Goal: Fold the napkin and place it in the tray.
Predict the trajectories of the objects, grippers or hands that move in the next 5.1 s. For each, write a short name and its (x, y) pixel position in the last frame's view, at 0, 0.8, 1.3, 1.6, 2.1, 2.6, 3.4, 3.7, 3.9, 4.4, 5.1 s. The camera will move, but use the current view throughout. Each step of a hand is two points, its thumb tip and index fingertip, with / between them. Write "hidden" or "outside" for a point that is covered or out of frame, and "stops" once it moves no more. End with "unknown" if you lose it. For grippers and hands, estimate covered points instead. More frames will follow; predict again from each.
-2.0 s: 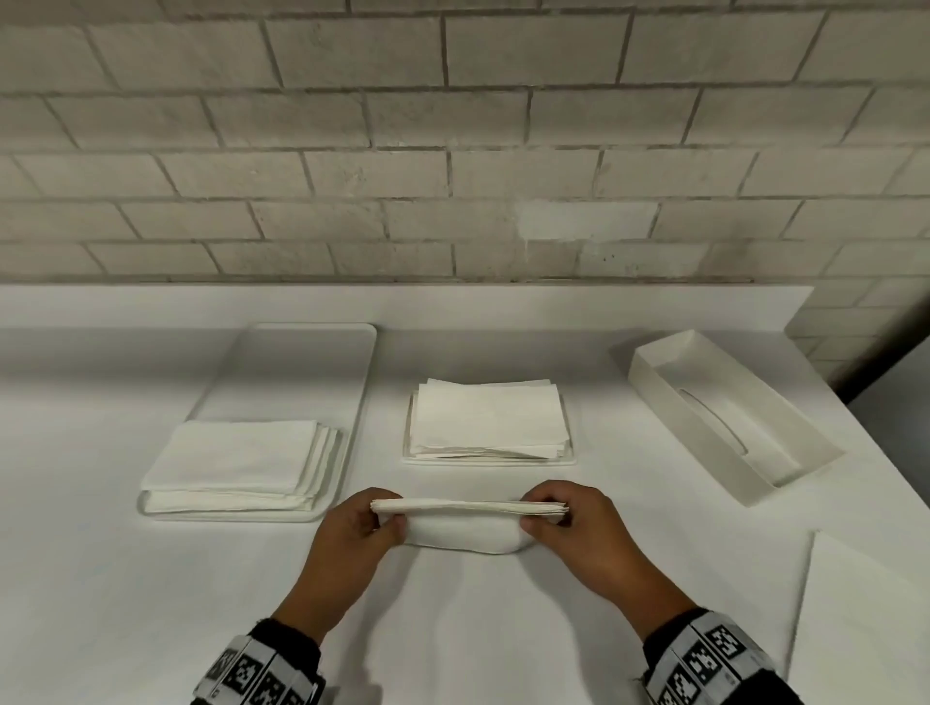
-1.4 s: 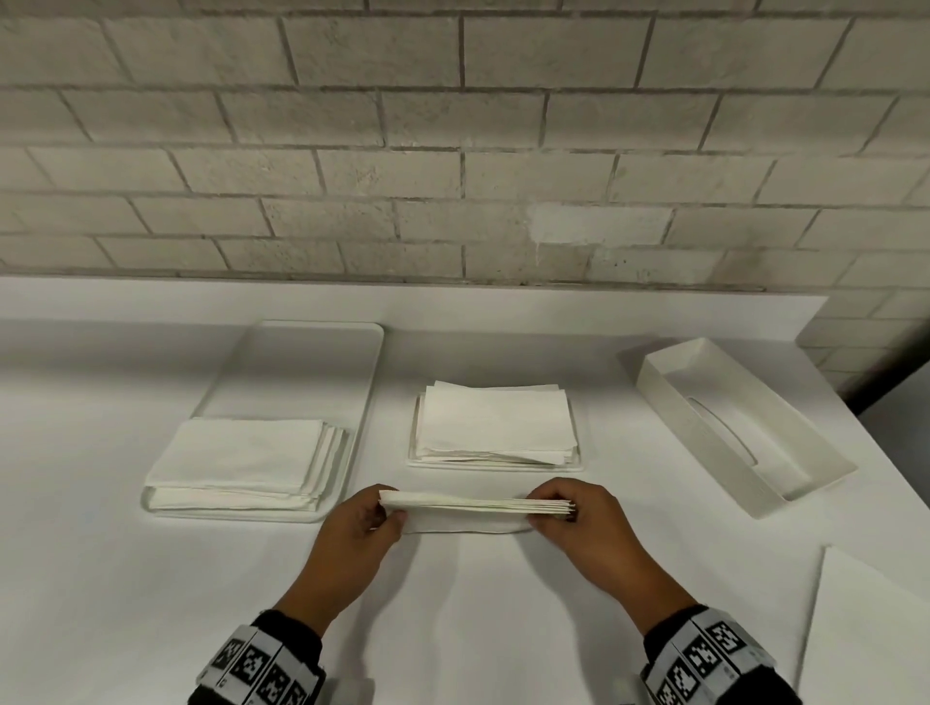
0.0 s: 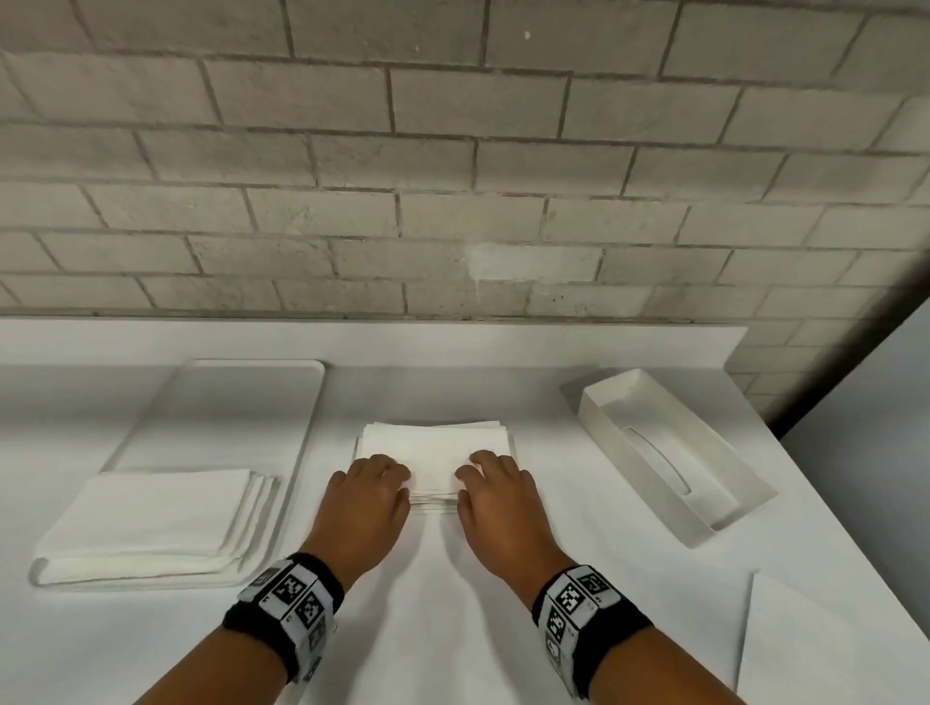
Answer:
folded white napkin: (806, 647) (806, 647) outside outside (752, 617) (480, 605) (421, 512) (428, 449) (431, 455) stops
left hand: (402, 494)/(407, 480) (712, 671)/(682, 650) outside/(743, 682) outside/(744, 678) (671, 661)/(665, 648) (404, 614)/(407, 604) (348, 527)/(351, 519) (362, 461)/(368, 454) (366, 467)/(369, 465) (386, 472)/(382, 435) (347, 479)/(349, 451)
right hand: (464, 497)/(460, 484) (800, 592)/(797, 571) (793, 650)/(803, 609) (805, 639)/(808, 605) (791, 598)/(772, 566) (537, 607)/(550, 601) (491, 517)/(497, 495) (487, 461)/(498, 438) (486, 468)/(497, 446) (470, 458)/(466, 432) (435, 470)/(426, 464)

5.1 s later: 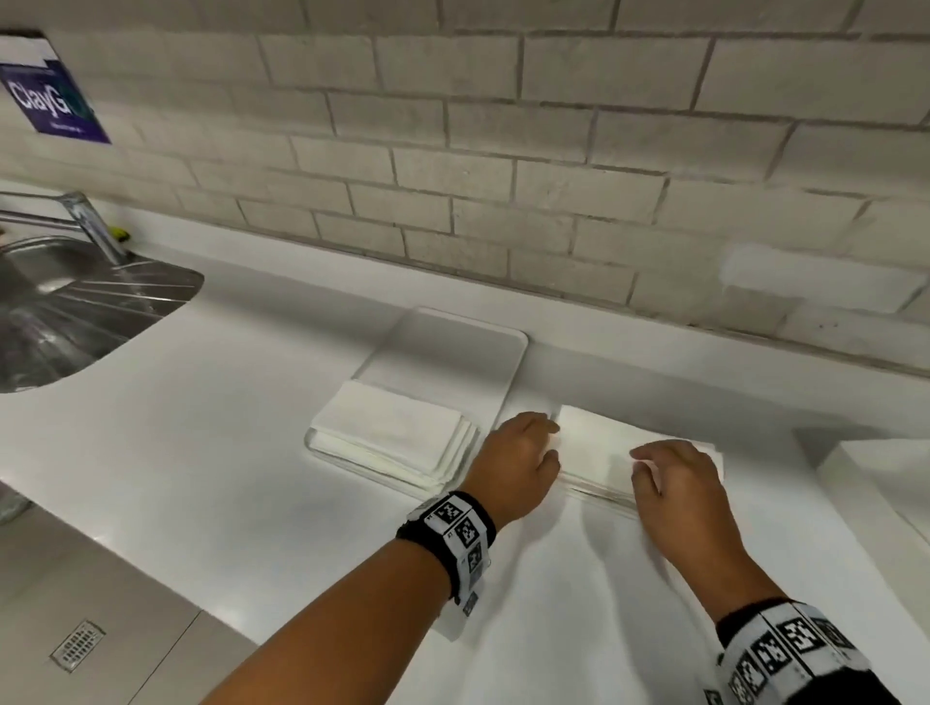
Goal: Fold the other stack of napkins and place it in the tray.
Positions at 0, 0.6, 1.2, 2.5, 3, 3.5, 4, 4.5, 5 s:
stack of smooth white napkins: (389, 424) (395, 430) (403, 433) (409, 419) (390, 461) (368, 489) (408, 496) (496, 532) (586, 577)
left hand: (552, 450)/(554, 425) (316, 408)/(308, 405) (332, 430)/(329, 408) (346, 412)/(360, 396) (329, 459)/(341, 422) (325, 486)/(347, 470) (334, 493)/(366, 460) (415, 537)/(436, 518) (508, 561)/(528, 549)
right hand: (642, 472)/(632, 463) (455, 456)/(454, 453) (442, 444)/(438, 448) (450, 443)/(450, 423) (445, 462)/(441, 437) (441, 457)/(470, 461) (443, 503)/(433, 483) (543, 558)/(541, 530) (644, 630)/(644, 604)

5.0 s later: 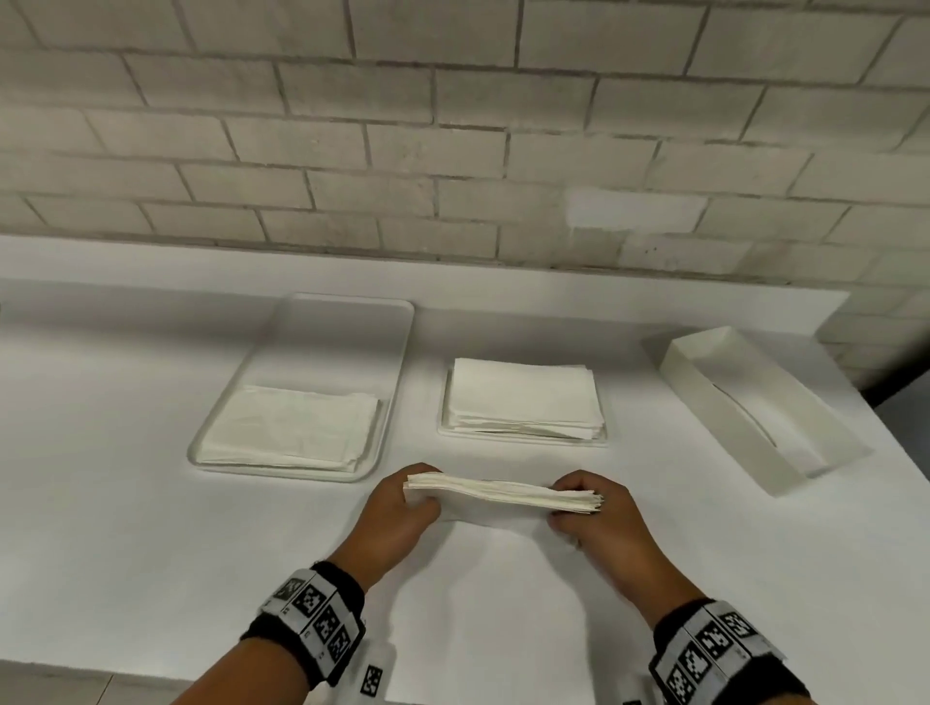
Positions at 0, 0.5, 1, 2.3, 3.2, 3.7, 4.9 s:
stack of smooth white napkins: (503, 499) (522, 434) (531, 382) (527, 389) stops
stack of wrinkled white napkins: (291, 427) (291, 427) (291, 427) (291, 427) (291, 424) (282, 421) (249, 409)
left hand: (432, 507)/(448, 489) (450, 440)/(460, 421) (472, 392)/(478, 385) (267, 399)/(248, 391) (253, 420)/(231, 415) (243, 425)/(242, 416) (211, 418)/(232, 390)
right hand: (554, 523)/(551, 502) (576, 456)/(586, 420) (581, 390)/(604, 365) (399, 390)/(391, 394) (350, 416)/(347, 416) (349, 418)/(343, 421) (319, 406)/(339, 389)

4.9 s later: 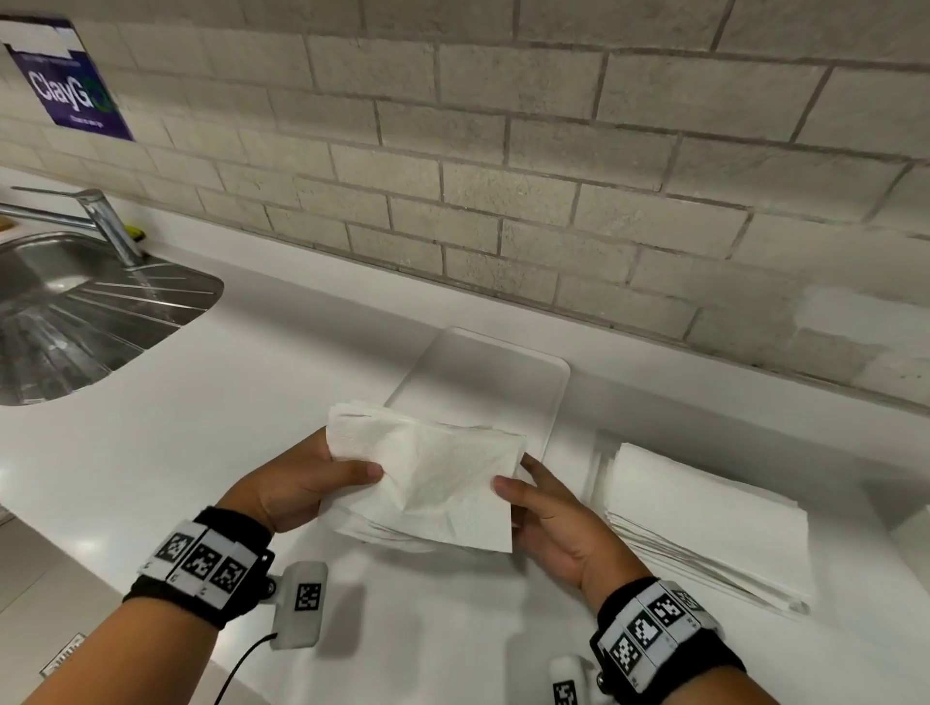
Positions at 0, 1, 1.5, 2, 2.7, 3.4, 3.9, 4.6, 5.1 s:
stack of wrinkled white napkins: (426, 481) (655, 627) (682, 624) (672, 685) (665, 700) outside (683, 700) outside (758, 699)
left hand: (387, 477)/(403, 441) (568, 604)/(568, 580) (584, 587)/(593, 556) (597, 647)/(584, 590) outside/(627, 589) (605, 628)/(551, 571) (605, 654)/(582, 627) (626, 672)/(596, 555) (625, 649)/(660, 645)
right hand: (484, 485)/(493, 456) (691, 636)/(704, 611) (699, 646)/(716, 611) outside/(699, 656) outside/(659, 595) (728, 664)/(739, 653) (704, 663)/(723, 671) outside/(789, 683) (782, 704)/(791, 653)

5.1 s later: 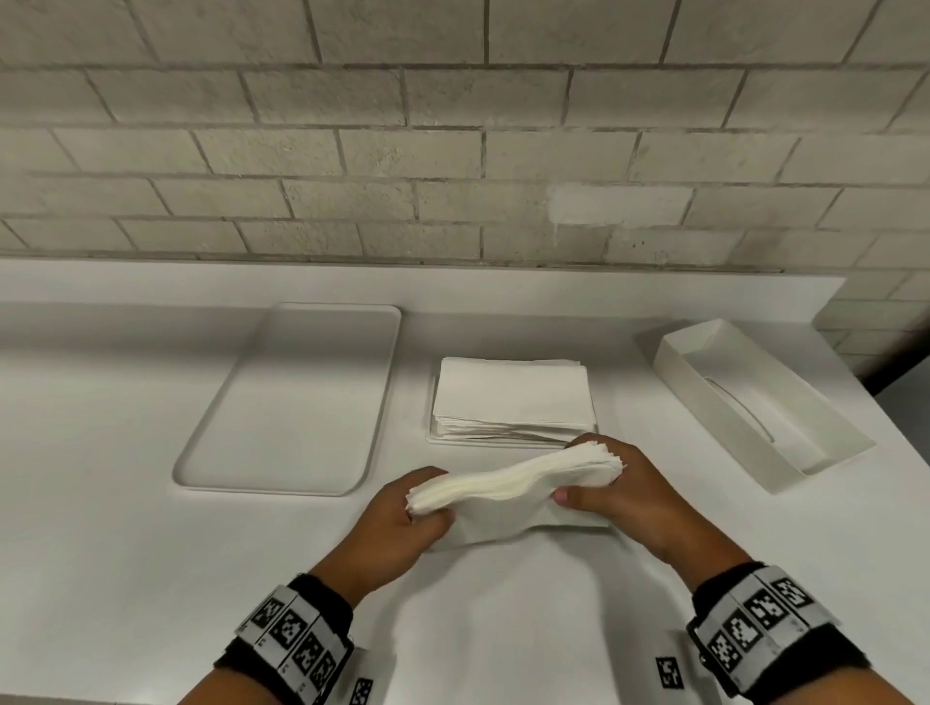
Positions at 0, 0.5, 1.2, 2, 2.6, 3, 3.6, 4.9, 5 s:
stack of wrinkled white napkins: (511, 493) (512, 490) (513, 492) (540, 503) (521, 499) (520, 500) (514, 470) (517, 448) (511, 450)
left hand: (448, 511)/(466, 494) (463, 503)/(452, 463) (454, 500)/(459, 484) (518, 515)/(523, 460) (506, 506)/(510, 460) (488, 511)/(501, 460) (490, 501)/(500, 447) (476, 497)/(490, 443) (477, 503)/(493, 451)
right hand: (555, 499)/(559, 462) (554, 507)/(566, 482) (559, 507)/(570, 486) (567, 464)/(544, 447) (540, 473)/(542, 453) (534, 480)/(534, 445) (532, 472)/(524, 438) (529, 446)/(533, 417) (521, 447)/(529, 414)

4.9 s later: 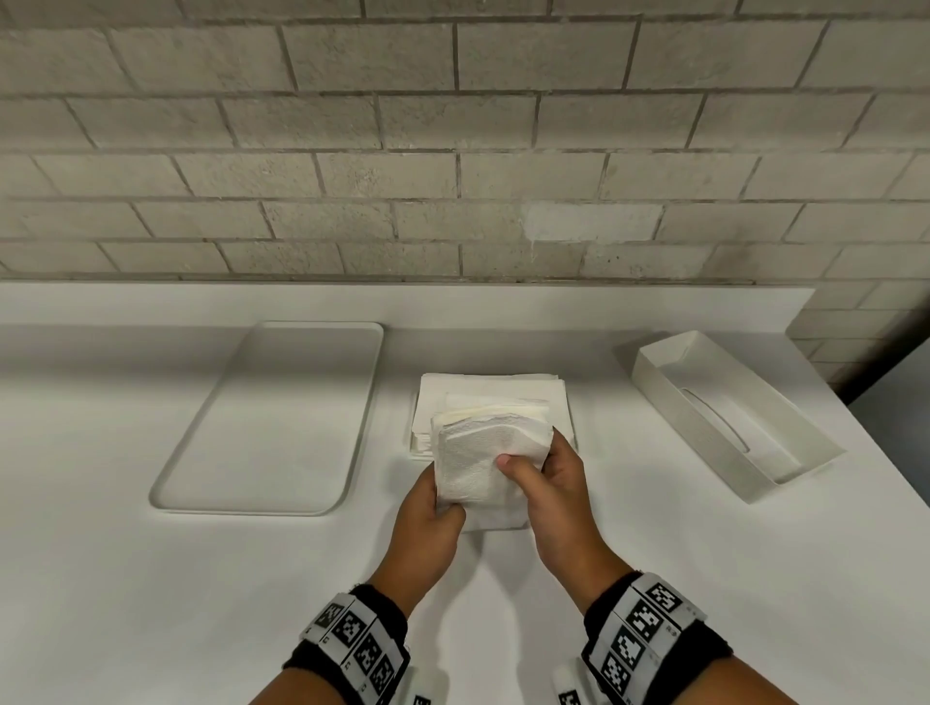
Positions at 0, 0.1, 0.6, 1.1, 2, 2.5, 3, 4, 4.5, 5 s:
stack of wrinkled white napkins: (491, 464) (485, 466) (495, 466) (492, 535) (491, 392) (492, 396) (492, 396) (492, 396) (492, 396) (494, 432)
small tray with napkin pile: (491, 426) (491, 426) (491, 426) (491, 426) (491, 426) (491, 426) (491, 426) (491, 426) (491, 426) (500, 467)
left hand: (453, 513)/(467, 459) (454, 519)/(470, 466) (451, 510)/(475, 470) (415, 527)/(444, 517) (429, 386)/(437, 377) (437, 389)/(411, 352) (477, 449)/(470, 378) (433, 391)/(414, 370) (419, 393)/(417, 391) (410, 429)/(415, 430)
right hand: (502, 462)/(505, 432) (494, 462)/(501, 430) (501, 454)/(513, 416) (539, 489)/(533, 481) (538, 382)/(549, 380) (540, 384)/(569, 353) (511, 455)/(510, 381) (541, 420)/(547, 375) (591, 397)/(581, 397) (597, 436)/(579, 443)

